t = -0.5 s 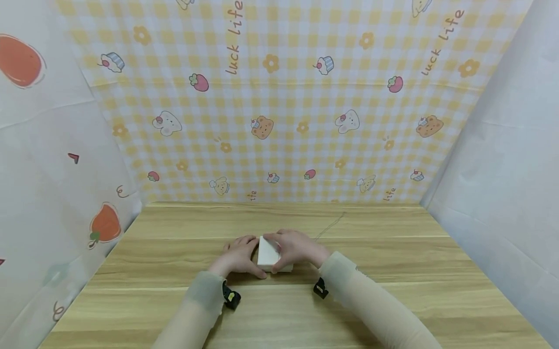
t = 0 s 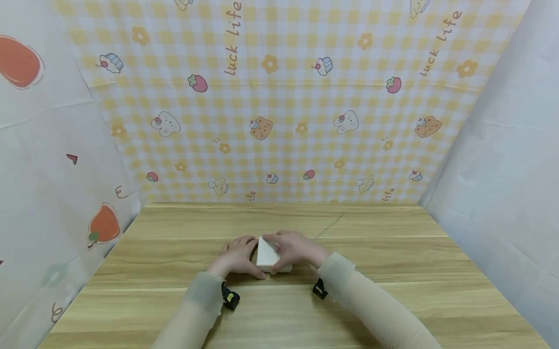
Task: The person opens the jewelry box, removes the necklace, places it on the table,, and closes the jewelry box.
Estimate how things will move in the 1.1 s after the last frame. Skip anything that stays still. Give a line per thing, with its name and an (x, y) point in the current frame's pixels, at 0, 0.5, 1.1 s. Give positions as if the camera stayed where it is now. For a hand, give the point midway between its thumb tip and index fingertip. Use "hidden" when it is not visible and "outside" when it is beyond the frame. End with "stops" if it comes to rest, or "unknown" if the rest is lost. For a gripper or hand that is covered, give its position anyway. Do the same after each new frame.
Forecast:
left hand: (259, 258) (257, 259) (246, 253)

